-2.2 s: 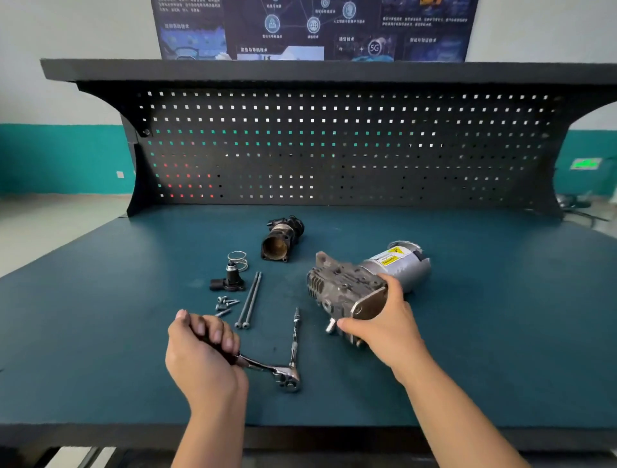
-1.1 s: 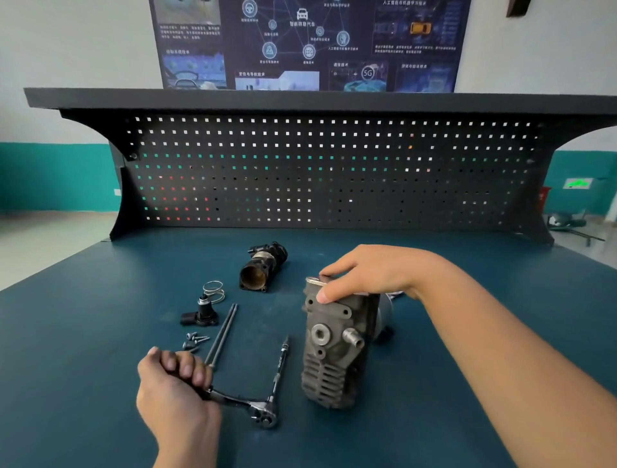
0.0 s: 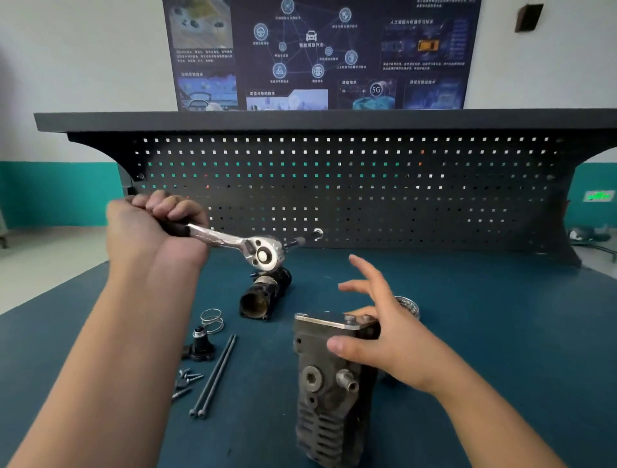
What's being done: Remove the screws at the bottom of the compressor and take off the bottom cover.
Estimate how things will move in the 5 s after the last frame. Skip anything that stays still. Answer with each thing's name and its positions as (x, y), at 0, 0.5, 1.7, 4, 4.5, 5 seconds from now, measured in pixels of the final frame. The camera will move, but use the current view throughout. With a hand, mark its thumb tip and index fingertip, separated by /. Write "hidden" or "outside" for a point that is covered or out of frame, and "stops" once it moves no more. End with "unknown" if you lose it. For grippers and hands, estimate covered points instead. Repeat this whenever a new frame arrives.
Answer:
ratchet wrench with extension bar: (246, 247) (308, 195) (352, 176) (341, 176) hidden hidden
left hand: (157, 198)/(139, 205) (229, 188)/(227, 178) (267, 97)/(278, 129) (248, 109)/(253, 144) unknown
right hand: (324, 348)/(347, 249) (348, 241)/(338, 246) (362, 200)/(350, 224) (356, 207)/(358, 246) unknown

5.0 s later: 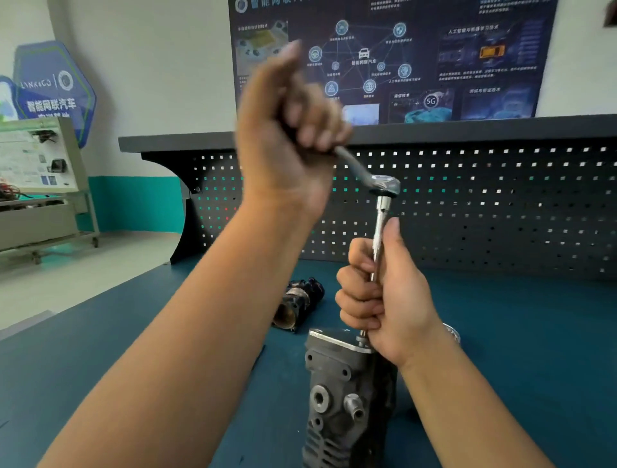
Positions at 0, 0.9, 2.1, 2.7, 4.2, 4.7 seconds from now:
ratchet wrench with extension bar: hidden (386, 190) (388, 200) (371, 194) (502, 94) (356, 199)

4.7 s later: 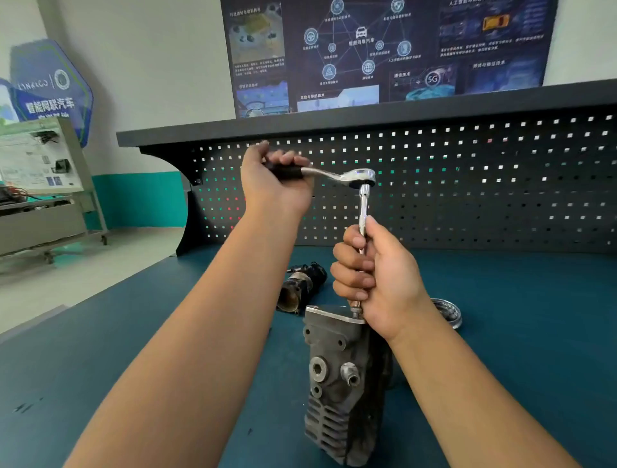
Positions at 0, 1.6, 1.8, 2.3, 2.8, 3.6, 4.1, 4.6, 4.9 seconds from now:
ratchet wrench with extension bar: (347, 178) (469, 77) (352, 171) (375, 183) (395, 169) (432, 184) (450, 187) (434, 194) (449, 195)
short silver screw: (356, 312) (355, 310) (355, 310) (356, 309) (358, 310) (293, 292) (257, 282) hidden hidden
right hand: (362, 217)/(362, 246) (361, 226)/(364, 250) (370, 211)/(357, 244) (370, 211)/(355, 244) (376, 210)/(366, 246) (400, 209)/(383, 241) (408, 205)/(379, 232) (400, 209)/(378, 237) (434, 204)/(413, 238)

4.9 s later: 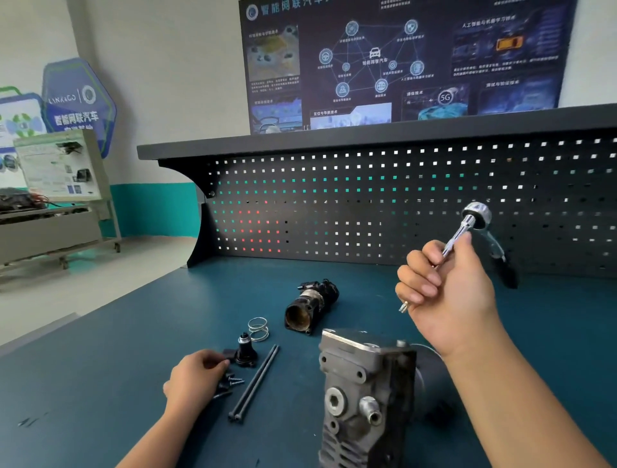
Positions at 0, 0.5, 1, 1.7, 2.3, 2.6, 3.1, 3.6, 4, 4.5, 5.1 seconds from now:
ratchet wrench with extension bar: (477, 219) (466, 217) (448, 218) (432, 220) (426, 221) (425, 217) (433, 213) (414, 212) (426, 209) (449, 213) (406, 207)
left hand: (228, 358)/(228, 361) (229, 355)/(228, 360) (225, 359)/(226, 363) (223, 360)/(227, 364) (223, 361)/(227, 365) (225, 354)/(235, 352) (376, 212)/(390, 235) (346, 194)/(352, 190) (372, 146)/(373, 104) outside (310, 177)/(340, 177)
right hand: (459, 227)/(438, 262) (460, 231)/(441, 280) (441, 233)/(423, 281) (431, 237)/(415, 278) (421, 239)/(408, 276) (422, 237)/(411, 281) (435, 235)/(421, 282) (434, 237)/(423, 282) (432, 235)/(414, 280) (409, 284)/(428, 301) (438, 236)/(418, 287)

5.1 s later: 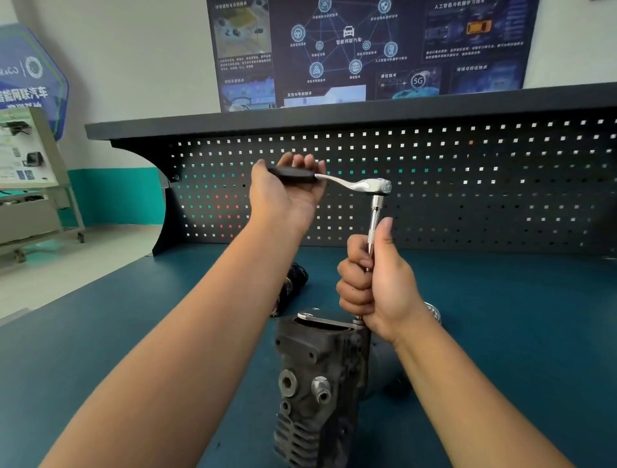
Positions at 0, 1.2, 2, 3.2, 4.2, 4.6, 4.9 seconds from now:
ratchet wrench with extension bar: (360, 186) (363, 192) (359, 187) (400, 135) (438, 141) (363, 185) (387, 130)
left hand: (264, 156)/(294, 155) (273, 154)/(302, 155) (500, 153)/(471, 154) (446, 118)/(414, 162) (466, 136)/(440, 165) (318, 154)/(317, 164) (418, 123)/(404, 131)
right hand: (390, 215)/(369, 266) (384, 217)/(373, 264) (360, 251)/(366, 261) (376, 221)/(377, 263) (374, 234)/(380, 266) (387, 213)/(373, 258) (358, 231)/(348, 248)

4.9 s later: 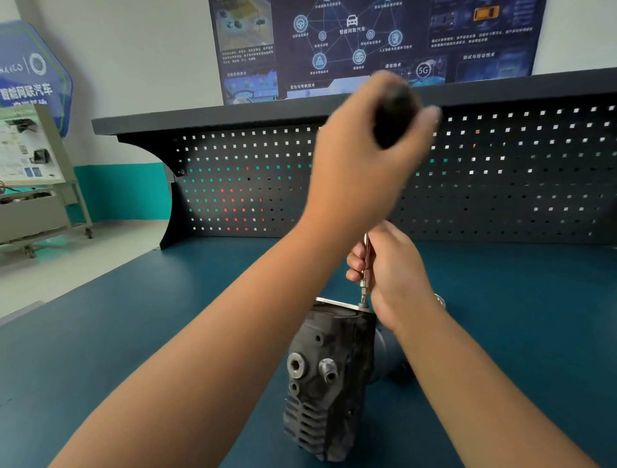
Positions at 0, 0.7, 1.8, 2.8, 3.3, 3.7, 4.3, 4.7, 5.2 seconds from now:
ratchet wrench with extension bar: (393, 118) (365, 175) (380, 172) (363, 173) (431, 117) (354, 176) (371, 171) (364, 172) (356, 123)
left hand: (424, 109)/(411, 118) (312, 148)/(312, 159) (352, 123)/(348, 127) (314, 129)/(312, 137) (445, 120)/(428, 119) (293, 160)/(302, 165) (465, 142)/(480, 121) (312, 129)/(312, 131) (377, 124)/(371, 112)
right hand: (365, 220)/(354, 237) (383, 206)/(378, 242) (386, 205)/(365, 240) (366, 216)/(355, 239) (369, 235)/(366, 241) (368, 220)/(361, 229) (353, 239)/(341, 235) (368, 212)/(340, 223) (357, 226)/(341, 241)

